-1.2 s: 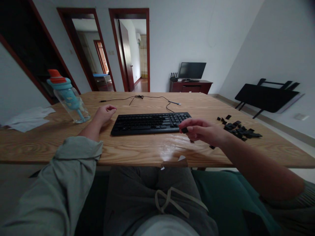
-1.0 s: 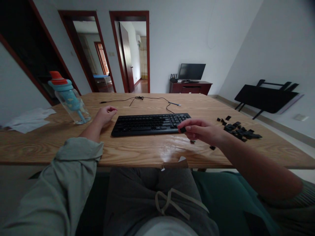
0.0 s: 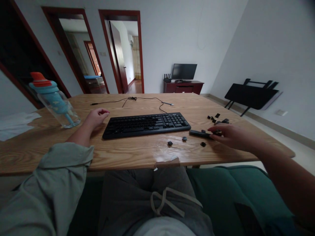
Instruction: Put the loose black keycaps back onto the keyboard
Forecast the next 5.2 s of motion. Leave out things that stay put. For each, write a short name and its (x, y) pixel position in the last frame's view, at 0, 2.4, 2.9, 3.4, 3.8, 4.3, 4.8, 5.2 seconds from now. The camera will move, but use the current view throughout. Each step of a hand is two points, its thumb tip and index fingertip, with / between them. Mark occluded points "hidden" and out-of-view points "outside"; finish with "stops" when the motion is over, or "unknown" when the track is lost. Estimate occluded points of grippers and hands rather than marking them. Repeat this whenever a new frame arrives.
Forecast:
long black space bar: (203, 134) (189, 114) stops
small black keycap: hidden hidden (216, 124) (212, 117) (178, 111) (159, 112) (153, 114) (153, 118)
right hand: (210, 136)/(207, 133) (240, 135)/(232, 129) (222, 128)/(214, 126) (212, 122)/(212, 119) (177, 115)/(179, 112) (160, 114)/(159, 111) (162, 112)/(160, 111) (165, 113)/(162, 109)

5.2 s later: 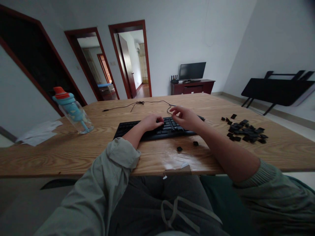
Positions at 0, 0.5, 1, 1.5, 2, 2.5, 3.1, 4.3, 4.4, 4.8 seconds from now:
small black keycap: (160, 122) (160, 122) (159, 122) (159, 120) (168, 117) (169, 116) (170, 117) (163, 122) stops
left hand: (163, 124)/(164, 124) (162, 126)/(165, 123) (161, 124)/(161, 123) (161, 122)/(162, 121) (167, 118)/(167, 117) (166, 118)/(168, 117) (169, 119)/(169, 118) (162, 124)/(165, 124) stops

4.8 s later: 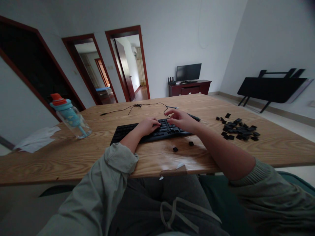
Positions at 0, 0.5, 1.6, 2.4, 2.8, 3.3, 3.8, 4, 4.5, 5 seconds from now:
small black keycap: hidden hidden hidden hidden hidden hidden hidden hidden (240, 137) (242, 145)
left hand: (159, 126)/(161, 126) (159, 127)/(161, 128) (158, 126)/(161, 125) (158, 127)/(162, 127) (159, 128)/(161, 127) (159, 129)/(161, 127) (159, 129)/(162, 127) (153, 118)/(158, 112) (119, 120)/(121, 118) (121, 120)/(122, 119)
right hand: (167, 121)/(165, 117) (170, 122)/(167, 119) (170, 122)/(168, 121) (170, 123)/(169, 124) (170, 122)/(169, 124) (172, 118)/(172, 120) (217, 89)/(212, 91) (253, 117)/(250, 113) (247, 140)/(241, 136) (242, 143)/(240, 145)

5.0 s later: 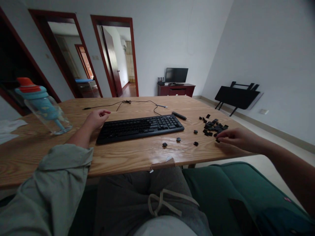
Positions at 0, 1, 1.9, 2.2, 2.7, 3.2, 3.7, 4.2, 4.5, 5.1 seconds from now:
small black keycap: (218, 140) (179, 146) stops
small black keycap: (179, 140) (179, 140) (179, 140) (174, 136) (152, 115) (150, 116) (150, 119) (150, 120) (150, 118) (145, 122)
left hand: (109, 115)/(110, 115) (109, 117)/(111, 116) (110, 117)/(111, 117) (110, 117)/(111, 117) (139, 120)/(140, 117) (150, 119)/(152, 117) (149, 122)/(150, 120) (149, 124)/(150, 121) (148, 122)/(148, 120) (143, 126)/(146, 123)
right hand: (218, 139)/(216, 141) (181, 140)/(179, 140) (197, 133)/(195, 129) (177, 138)/(174, 136) (152, 119)/(155, 120) (150, 117)/(151, 117) (150, 120)/(152, 124) (152, 120)/(153, 124) (153, 117)/(153, 119) (154, 122)/(152, 122)

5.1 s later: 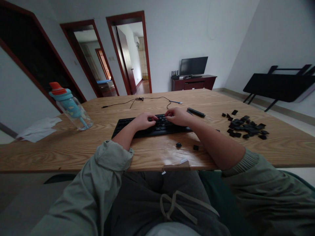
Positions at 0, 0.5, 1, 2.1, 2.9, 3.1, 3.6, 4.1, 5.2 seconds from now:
small black keycap: (157, 119) (159, 116) (161, 114) (161, 121) (161, 121) (161, 122) hidden hidden hidden
left hand: (155, 123)/(158, 121) (160, 120)/(161, 117) (160, 113)/(160, 114) (161, 124)/(163, 122) (161, 124)/(163, 122) (161, 125)/(162, 126) (161, 124)/(162, 124) (159, 125)/(163, 124) (154, 119)/(158, 116)
right hand: (167, 119)/(165, 119) (161, 118)/(161, 122) (162, 113)/(163, 118) (167, 112)/(165, 112) (167, 111)/(165, 112) (167, 111)/(166, 113) (215, 76)/(210, 76) unknown

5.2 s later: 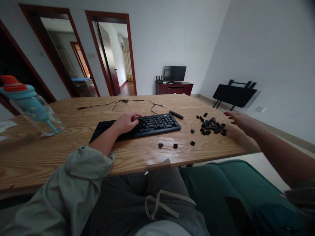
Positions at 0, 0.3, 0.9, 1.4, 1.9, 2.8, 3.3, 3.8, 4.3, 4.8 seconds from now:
wide black keycap: (205, 115) (205, 115) (201, 117) (199, 116) (155, 115) (150, 119) (153, 113) (157, 112) (161, 117) (173, 123)
left hand: (138, 121)/(141, 118) (137, 121)/(141, 119) (137, 120)/(140, 118) (138, 121)/(141, 119) (156, 126)/(156, 118) (152, 124)/(154, 117) (156, 116)/(156, 113) (159, 115)/(160, 111) (162, 120)/(163, 118) (173, 127)/(173, 129)
right hand: (227, 112)/(222, 114) (204, 112)/(200, 113) (198, 120)/(195, 119) (197, 114)/(196, 115) (154, 117)/(154, 113) (153, 120)/(153, 117) (157, 115)/(157, 114) (159, 113)/(161, 112) (171, 105)/(170, 104) (178, 105)/(177, 104)

